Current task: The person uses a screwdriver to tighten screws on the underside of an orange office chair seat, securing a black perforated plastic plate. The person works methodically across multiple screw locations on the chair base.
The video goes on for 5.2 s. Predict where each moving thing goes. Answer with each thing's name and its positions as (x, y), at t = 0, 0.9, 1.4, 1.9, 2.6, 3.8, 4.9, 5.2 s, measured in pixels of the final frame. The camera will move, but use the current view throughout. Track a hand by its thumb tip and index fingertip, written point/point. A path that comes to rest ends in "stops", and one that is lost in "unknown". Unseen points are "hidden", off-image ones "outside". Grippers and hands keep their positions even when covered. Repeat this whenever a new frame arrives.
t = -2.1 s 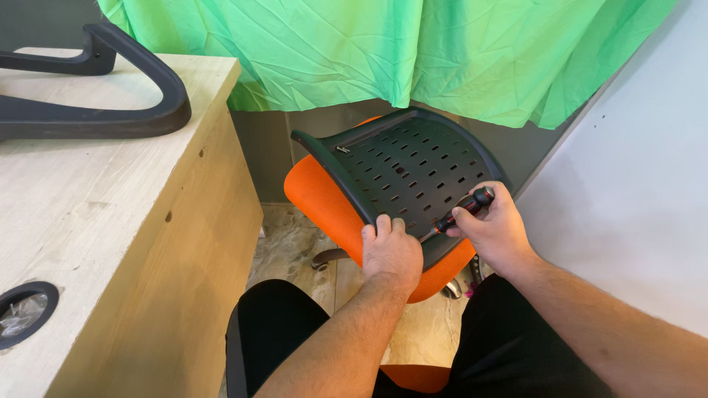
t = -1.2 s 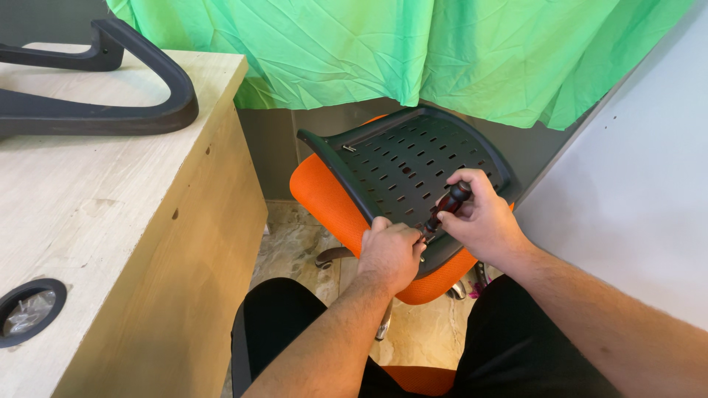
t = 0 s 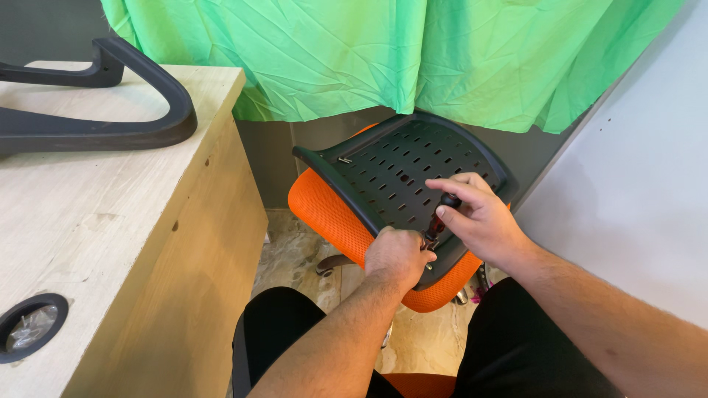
red and black screwdriver: (439, 220) (436, 214) (435, 214) (440, 208) (443, 211) (442, 206) stops
left hand: (436, 257)/(421, 250) (448, 243)/(423, 227) (444, 234)/(439, 223) (441, 228)/(434, 215) (451, 227)/(439, 216) (446, 223)/(440, 208) (441, 219)/(439, 208) (440, 219)/(440, 208)
right hand: (443, 212)/(430, 187) (455, 205)/(437, 180) (443, 212)/(437, 185) (458, 197)/(443, 178) (456, 190)/(445, 176) (462, 188)/(451, 175) stops

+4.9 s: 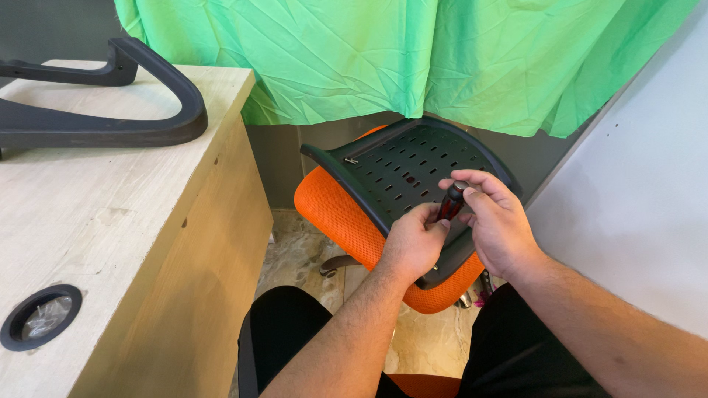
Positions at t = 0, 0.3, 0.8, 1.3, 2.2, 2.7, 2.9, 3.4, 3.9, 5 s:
left hand: (449, 222)/(447, 210) (448, 221)/(448, 210) (451, 223)/(450, 212) (449, 227)/(445, 211) (447, 229)/(444, 219) (445, 241)/(436, 229) (447, 241)/(442, 229) (442, 243)/(432, 236) (443, 230)/(443, 220) (441, 234)/(440, 225)
right hand: (469, 192)/(456, 178) (469, 188)/(456, 177) (468, 186)/(458, 177) (466, 187)/(461, 172) (464, 193)/(455, 174) (450, 204)/(446, 178) (453, 204)/(443, 178) (445, 206)/(440, 179) (461, 189)/(451, 168) (461, 188)/(449, 176)

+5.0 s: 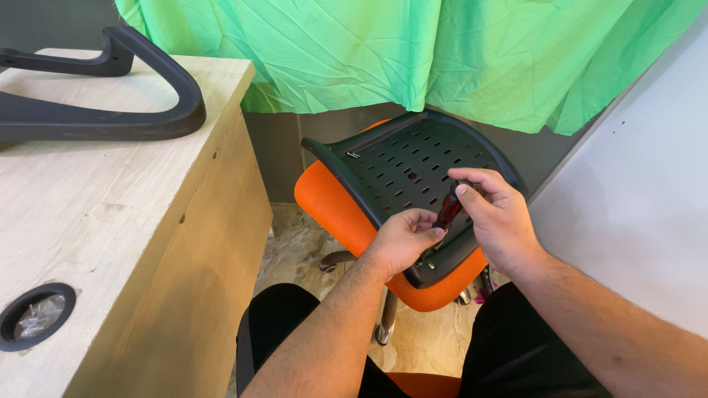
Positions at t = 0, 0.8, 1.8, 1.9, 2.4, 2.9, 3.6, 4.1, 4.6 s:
left hand: (441, 231)/(440, 222) (441, 226)/(442, 219) (441, 223)/(446, 216) (444, 228)/(442, 219) (439, 224)/(445, 219) (445, 243)/(439, 224) (423, 268)/(418, 256) (424, 262)/(416, 252) (420, 263)/(417, 255)
right hand: (462, 185)/(450, 172) (464, 182)/(454, 169) (474, 183)/(461, 166) (465, 183)/(456, 168) (472, 181)/(457, 170) (478, 180)/(460, 165) (463, 188)/(451, 173) (465, 189)/(457, 166) (458, 186)/(452, 166)

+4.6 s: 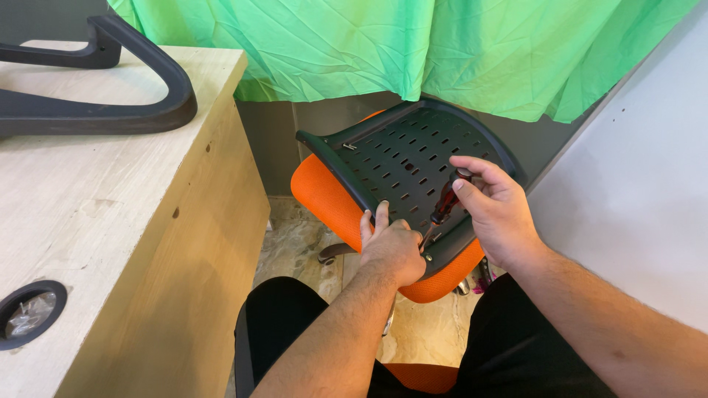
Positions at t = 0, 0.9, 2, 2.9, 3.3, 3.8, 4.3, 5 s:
right hand: (457, 181)/(451, 160) (466, 182)/(454, 163) (462, 182)/(454, 163) (462, 182)/(456, 161) (464, 183)/(458, 161) (466, 180)/(458, 157) (473, 177)/(464, 154) (470, 181)/(460, 159)

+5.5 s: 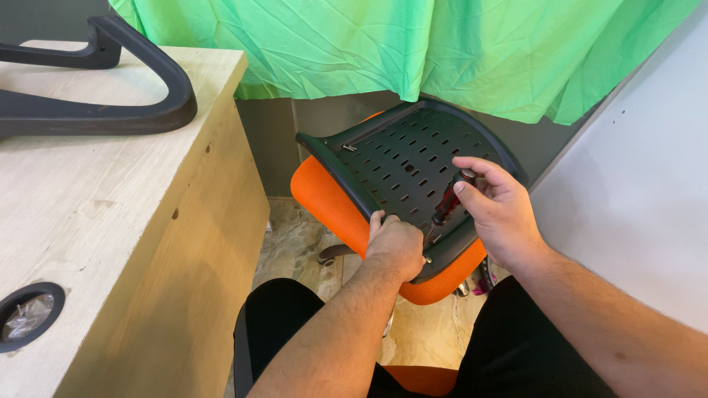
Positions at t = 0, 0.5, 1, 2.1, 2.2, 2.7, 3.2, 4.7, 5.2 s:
right hand: (458, 183)/(452, 160) (468, 184)/(454, 159) (458, 182)/(454, 160) (475, 180)/(462, 156) (466, 182)/(457, 161) stops

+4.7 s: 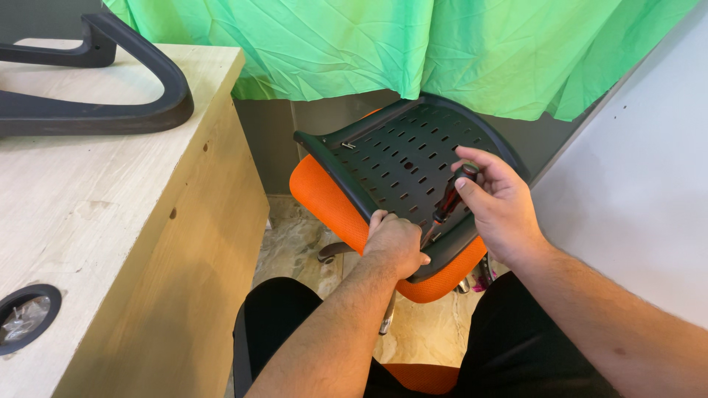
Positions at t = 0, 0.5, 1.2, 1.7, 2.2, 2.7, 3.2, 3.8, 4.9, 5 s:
left hand: (428, 260)/(411, 247) (425, 260)/(411, 244) (425, 259)/(409, 248) (426, 259)/(410, 248) (427, 256)/(419, 239) (420, 252)/(411, 248) (427, 256)/(409, 250) (427, 258)/(409, 248) (427, 253)/(412, 236) (428, 251)/(417, 230)
right hand: (460, 180)/(457, 153) (460, 180)/(454, 154) (462, 174)/(455, 155) (469, 175)/(461, 154) (467, 177)/(459, 153) (470, 173)/(467, 147) (472, 176)/(461, 151) (479, 175)/(468, 151) (477, 173)/(466, 148) (467, 172)/(464, 147)

